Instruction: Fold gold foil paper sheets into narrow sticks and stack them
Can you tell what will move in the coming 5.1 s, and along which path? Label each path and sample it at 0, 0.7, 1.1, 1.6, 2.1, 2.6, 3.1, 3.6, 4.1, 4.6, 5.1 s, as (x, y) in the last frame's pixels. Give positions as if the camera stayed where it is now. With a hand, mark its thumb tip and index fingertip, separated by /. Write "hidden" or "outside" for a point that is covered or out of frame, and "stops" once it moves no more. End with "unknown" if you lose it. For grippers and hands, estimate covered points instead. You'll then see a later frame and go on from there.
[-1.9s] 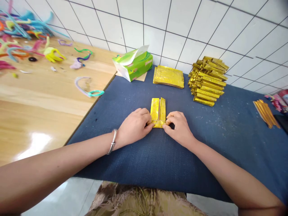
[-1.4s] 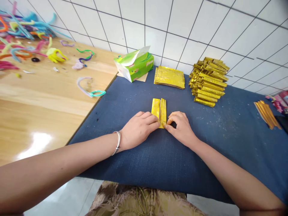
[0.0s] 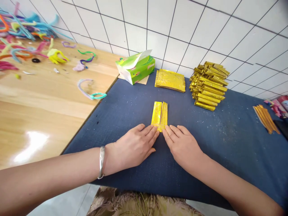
gold foil paper sheet: (160, 117) (168, 126) (160, 139) (157, 141) (154, 132) (156, 133) (155, 129) (156, 129) (158, 128) (159, 126) (159, 124)
left hand: (156, 148)/(160, 133) (155, 131)/(153, 130) (152, 123)/(157, 123) (145, 130)/(156, 127) (147, 127)/(156, 120) (144, 138)/(157, 121) (147, 139)/(158, 119) (149, 139)/(158, 122) (150, 137)/(158, 122) (150, 137)/(157, 124) (153, 137)/(153, 137)
right hand: (169, 141)/(163, 132) (158, 154)/(149, 148) (172, 131)/(164, 130) (164, 136)/(158, 124) (165, 136)/(160, 118) (168, 137)/(162, 120) (166, 137)/(163, 116) (166, 143)/(163, 119) (165, 146)/(161, 127) (169, 136)/(163, 133) (166, 138)/(162, 136)

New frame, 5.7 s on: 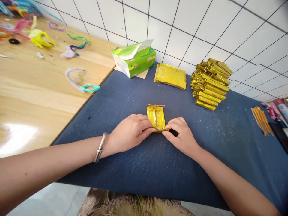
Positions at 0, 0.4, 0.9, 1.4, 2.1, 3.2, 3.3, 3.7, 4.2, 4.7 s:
gold foil paper sheet: (156, 118) (157, 119) (157, 120) (157, 119) (155, 124) (154, 124) (154, 123) (154, 123) (154, 124) (155, 126)
left hand: (155, 130)/(152, 131) (153, 130)/(147, 132) (151, 131)/(145, 133) (153, 137)/(157, 136) (149, 128)/(151, 129) (143, 124)/(148, 122) (143, 125)/(148, 122) (145, 126)/(145, 125) (143, 127)/(147, 124) (143, 129)/(148, 125)
right hand: (165, 131)/(164, 132) (163, 131)/(166, 132) (162, 132)/(166, 133) (163, 132)/(168, 130) (161, 140)/(158, 135) (166, 134)/(164, 128) (166, 134)/(164, 128) (166, 134)/(163, 128) (166, 135)/(161, 126) (166, 136)/(161, 126)

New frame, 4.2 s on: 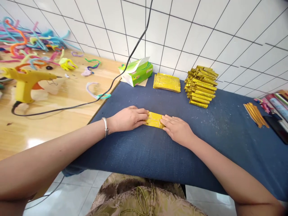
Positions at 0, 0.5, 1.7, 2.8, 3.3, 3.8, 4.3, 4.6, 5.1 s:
right hand: (165, 128)/(161, 121) (165, 129)/(161, 122) (160, 121)/(158, 110) (160, 139)/(161, 117) (163, 128)/(158, 119) (164, 126)/(159, 116) (164, 124)/(161, 115) (165, 124)/(161, 115) (166, 124)/(162, 118)

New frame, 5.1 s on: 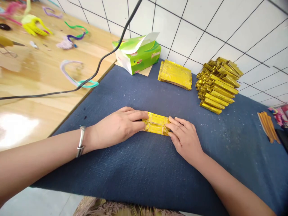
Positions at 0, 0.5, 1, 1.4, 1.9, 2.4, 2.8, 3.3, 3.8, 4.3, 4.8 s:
left hand: (141, 127)/(145, 129) (139, 129)/(146, 131) (137, 131)/(146, 132) (141, 134)/(145, 132) (142, 130)/(145, 129) (141, 132)/(147, 132) (144, 127)/(147, 126) (145, 126)/(146, 127) (145, 128)/(147, 127) (144, 130)/(146, 128) (142, 130)/(147, 129)
right hand: (171, 133)/(166, 125) (171, 135)/(167, 132) (171, 138)/(168, 134) (172, 137)/(166, 134) (170, 138)/(166, 132) (171, 136)/(167, 132) (171, 134)/(168, 133) (171, 132)/(169, 133) (170, 136)/(166, 134) stops

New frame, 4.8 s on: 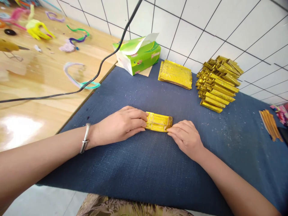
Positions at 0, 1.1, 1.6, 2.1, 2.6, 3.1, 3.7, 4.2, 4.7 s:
gold foil paper sheet: (158, 122) (158, 122) (159, 123) (159, 122) (159, 124) (158, 129) stops
left hand: (143, 129)/(148, 128) (145, 124)/(147, 124) (143, 129)/(150, 128) (144, 130)/(149, 127) (144, 132)/(149, 129) (141, 136)/(149, 135) (142, 135)/(149, 133) (148, 125)/(148, 124) (148, 125)/(147, 125)
right hand: (171, 134)/(168, 131) (170, 130)/(168, 131) (172, 133)/(167, 131) (171, 134)/(168, 130) (171, 135)/(168, 133) (172, 139)/(168, 137) (172, 140)/(168, 138) (173, 129)/(169, 129) (172, 128)/(169, 128)

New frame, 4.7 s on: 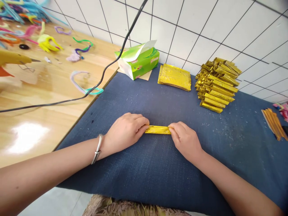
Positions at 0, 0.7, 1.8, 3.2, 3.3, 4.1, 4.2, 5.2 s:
gold foil paper sheet: (158, 130) (159, 131) (159, 130) (161, 132) (162, 133) (176, 111) (180, 103) (180, 108)
left hand: (148, 127)/(148, 127) (148, 132)/(146, 130) (149, 126)/(149, 126) (148, 133)/(148, 133) (148, 133)/(148, 134) (164, 106)/(165, 106) (169, 99)/(170, 97) (174, 104)/(172, 105)
right hand: (172, 129)/(169, 130) (173, 132)/(169, 130) (172, 129)/(168, 130) (174, 132)/(169, 127) (174, 132)/(170, 130) (191, 118)/(184, 115) (194, 108)/(188, 107) (184, 110)/(181, 107)

